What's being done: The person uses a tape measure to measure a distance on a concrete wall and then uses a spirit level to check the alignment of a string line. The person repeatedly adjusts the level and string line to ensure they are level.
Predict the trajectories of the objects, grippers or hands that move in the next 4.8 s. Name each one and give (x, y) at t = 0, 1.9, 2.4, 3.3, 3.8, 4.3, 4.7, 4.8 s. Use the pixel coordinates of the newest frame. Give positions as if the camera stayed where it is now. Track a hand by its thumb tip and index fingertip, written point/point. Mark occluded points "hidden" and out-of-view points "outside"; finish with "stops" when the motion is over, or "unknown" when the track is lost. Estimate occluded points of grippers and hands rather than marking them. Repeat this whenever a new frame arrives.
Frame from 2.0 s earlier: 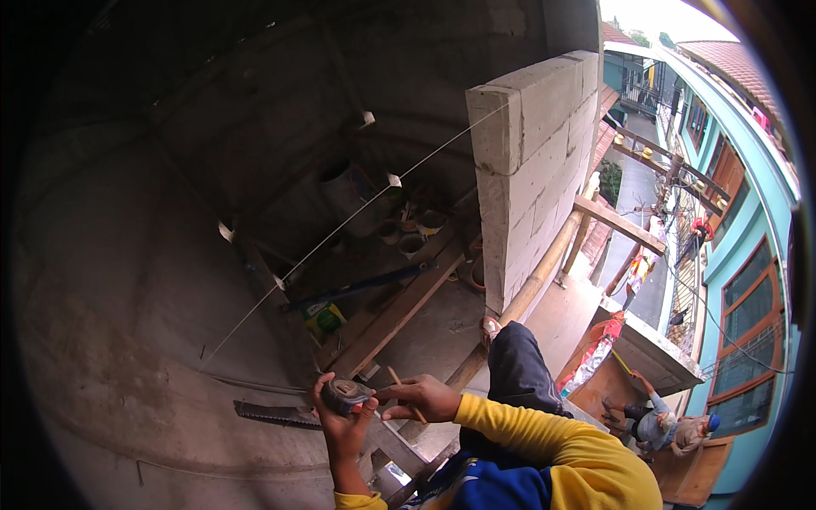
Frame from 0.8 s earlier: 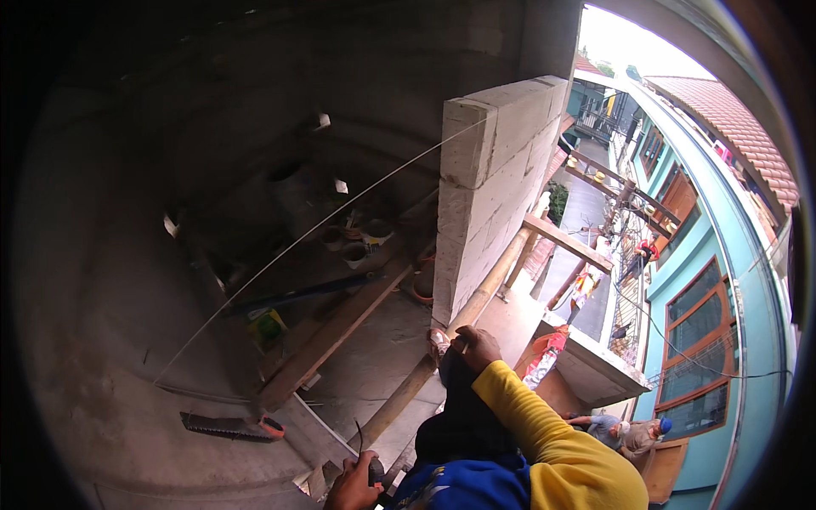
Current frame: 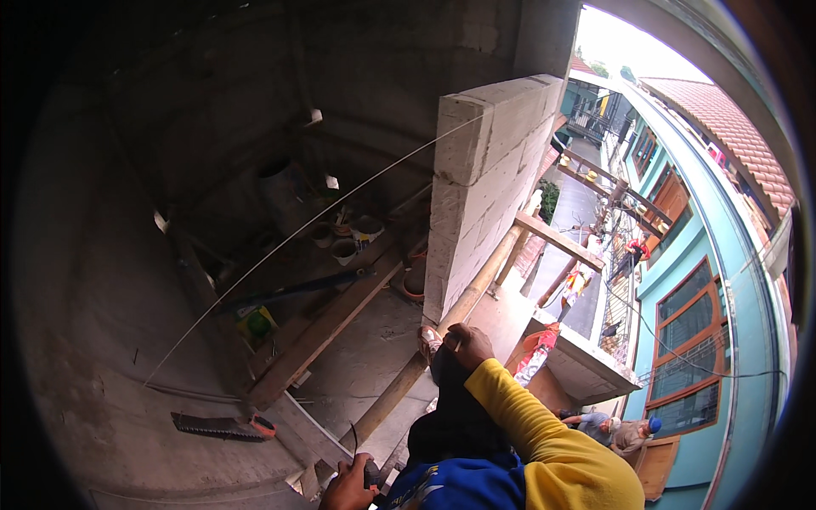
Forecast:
gray tape measure: (371, 473) (375, 477) (374, 474) (375, 474) (377, 472) (350, 461) outside outside
left hand: (381, 495)/(365, 458) (383, 496)/(371, 465) (382, 491)/(371, 462) (382, 491)/(371, 462) (383, 485)/(373, 459) (364, 474)/(344, 451) outside/(305, 505) outside
right hand: (448, 339)/(453, 331) (451, 343)/(456, 336) (451, 339)/(455, 331) (451, 339)/(455, 331) (453, 338)/(454, 329) (417, 324)/(418, 311) (367, 327)/(367, 326) (365, 322)/(363, 318)

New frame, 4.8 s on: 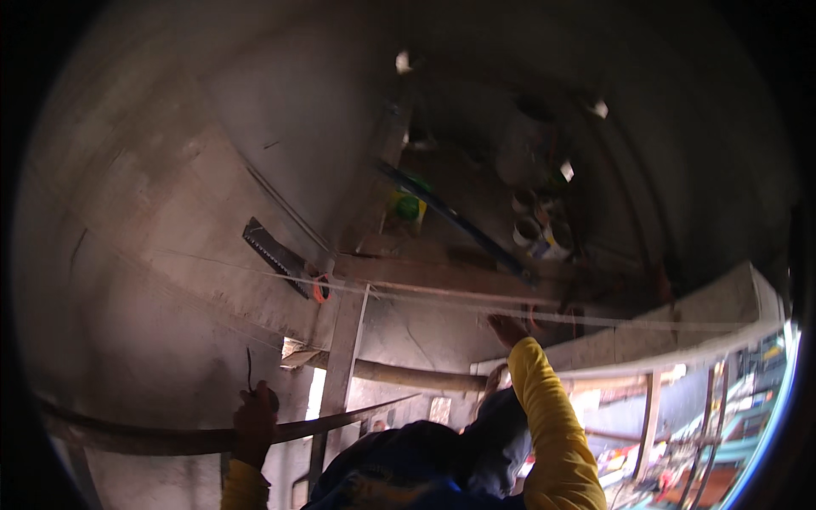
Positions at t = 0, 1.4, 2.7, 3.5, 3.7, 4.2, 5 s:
gray tape measure: (269, 400) (254, 401) (311, 211) (351, 164) (348, 157) (362, 111) (414, 155)
long blue spirit level: (456, 218) (450, 220) (353, 146) (443, 171) (447, 163) (459, 102) (521, 120)
left hand: (269, 417)/(261, 389) (261, 416)/(245, 394) (304, 168)/(326, 179) (354, 99)/(369, 112) (346, 90)/(364, 103) (349, 51)/(364, 63) (401, 87)/(433, 99)
right hand: (487, 320)/(488, 314) (504, 270)/(512, 261) (519, 389)/(534, 366) (588, 352)/(621, 351) (604, 341)/(629, 347) (643, 261)/(633, 252) (701, 247)/(691, 233)

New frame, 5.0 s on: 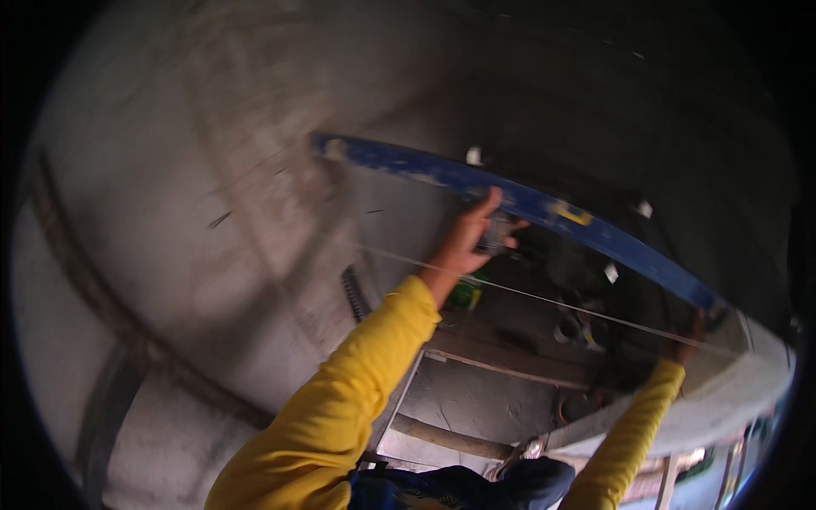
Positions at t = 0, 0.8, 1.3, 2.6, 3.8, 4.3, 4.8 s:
gray tape measure: (495, 233) (486, 242) (482, 240) (491, 247) (480, 248) (482, 247) (502, 243)
long blue spirit level: (561, 217) (561, 214) (558, 216) (560, 226) (575, 227) (577, 228) (589, 228)
left hand: (493, 190)/(509, 199) (483, 191)/(505, 201) (475, 189)/(501, 201) (480, 203)/(501, 208) (482, 199)/(505, 210) (485, 201)/(506, 212) (490, 203)/(511, 213)
right hand: (700, 306)/(693, 298) (714, 300)/(709, 288) (711, 295)/(707, 289) (710, 309)/(706, 298) (720, 305)/(717, 295) (718, 305)/(716, 296) (718, 316)/(718, 303)

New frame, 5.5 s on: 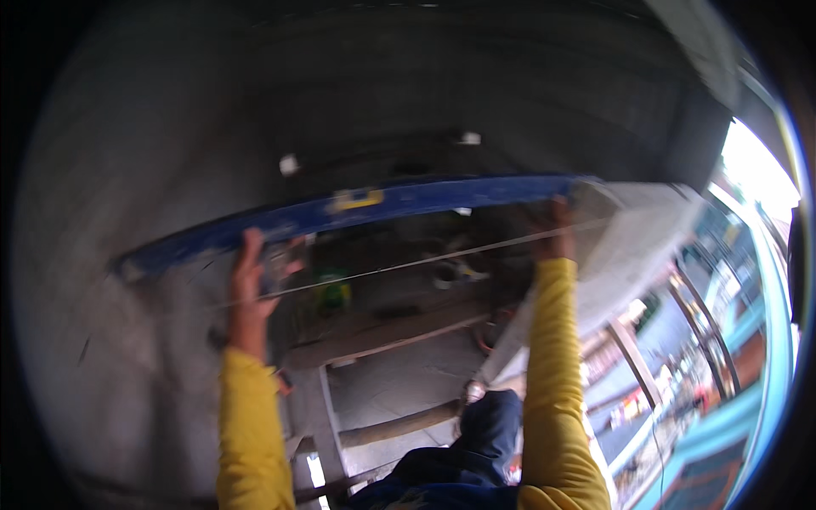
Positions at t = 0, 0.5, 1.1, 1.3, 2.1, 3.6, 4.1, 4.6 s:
gray tape measure: (274, 266) (290, 262) (288, 264) (287, 265) (288, 263) (292, 259) (292, 259) (283, 262)
long blue spirit level: (360, 207) (376, 203) (373, 207) (372, 208) (373, 201) (384, 195) (384, 196) (370, 200)
left hand: (251, 228)/(280, 223) (264, 221)/(297, 223) (264, 222)/(295, 224) (264, 222)/(295, 224) (261, 222)/(293, 222) (269, 217)/(300, 215) (268, 219)/(301, 217) (254, 225)/(278, 217)
right hand: (563, 200)/(555, 196) (575, 198)/(569, 195) (571, 203)/(565, 203) (569, 204)/(564, 207) (577, 194)/(571, 192) (581, 190)/(572, 186) (586, 195)/(575, 188) (576, 191)/(569, 190)

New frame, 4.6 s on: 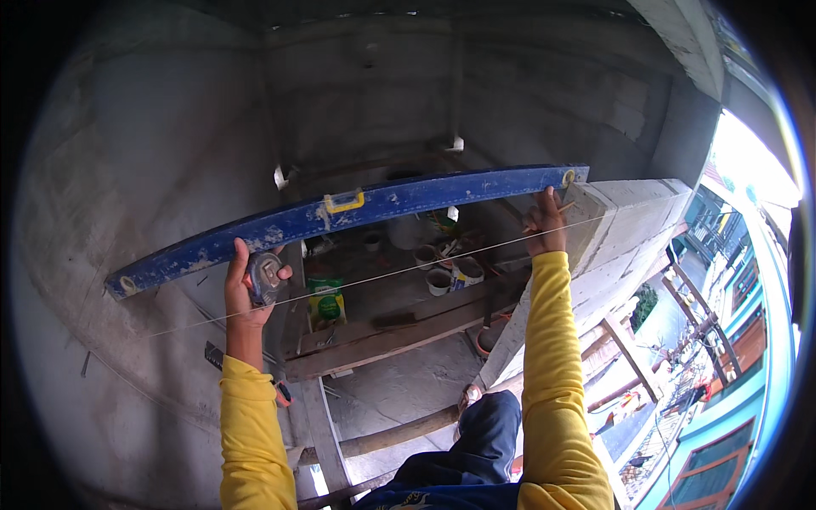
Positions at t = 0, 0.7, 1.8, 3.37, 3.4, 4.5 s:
gray tape measure: (264, 277) (264, 278) (264, 279) (278, 276) (281, 275) (269, 273)
long blue spirit level: (345, 210) (344, 210) (345, 209) (359, 209) (364, 209) (359, 205)
left hand: (233, 242)/(256, 233) (231, 243)/(256, 236) (230, 242)/(255, 236) (245, 242)/(274, 241) (245, 239)/(274, 239) (241, 237)/(265, 243)
right hand: (552, 187)/(544, 187) (550, 188)/(543, 186) (554, 188)/(550, 186) (566, 193)/(558, 187) stops

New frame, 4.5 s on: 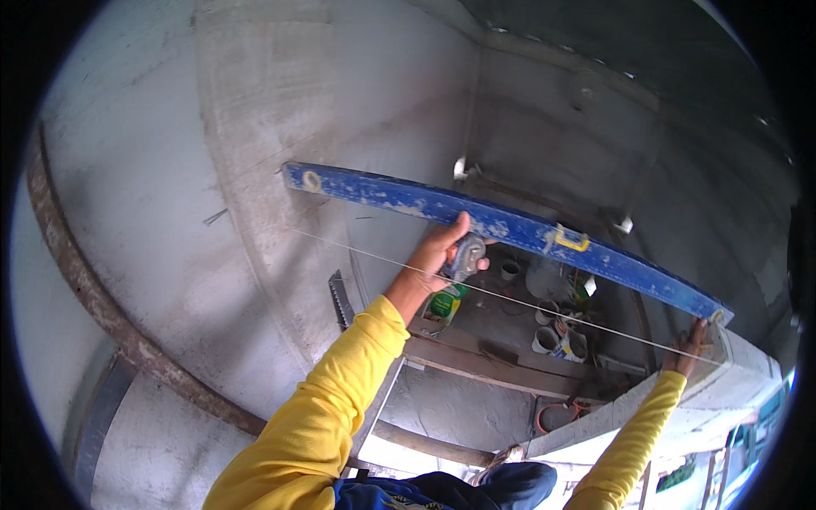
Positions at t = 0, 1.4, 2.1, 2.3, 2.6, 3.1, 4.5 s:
gray tape measure: (468, 256) (464, 258) (457, 256) (473, 258) (472, 255) hidden (494, 257)
long blue spirit level: (558, 244) (554, 242) (547, 240) (565, 244) (562, 242) (565, 240) (584, 244)

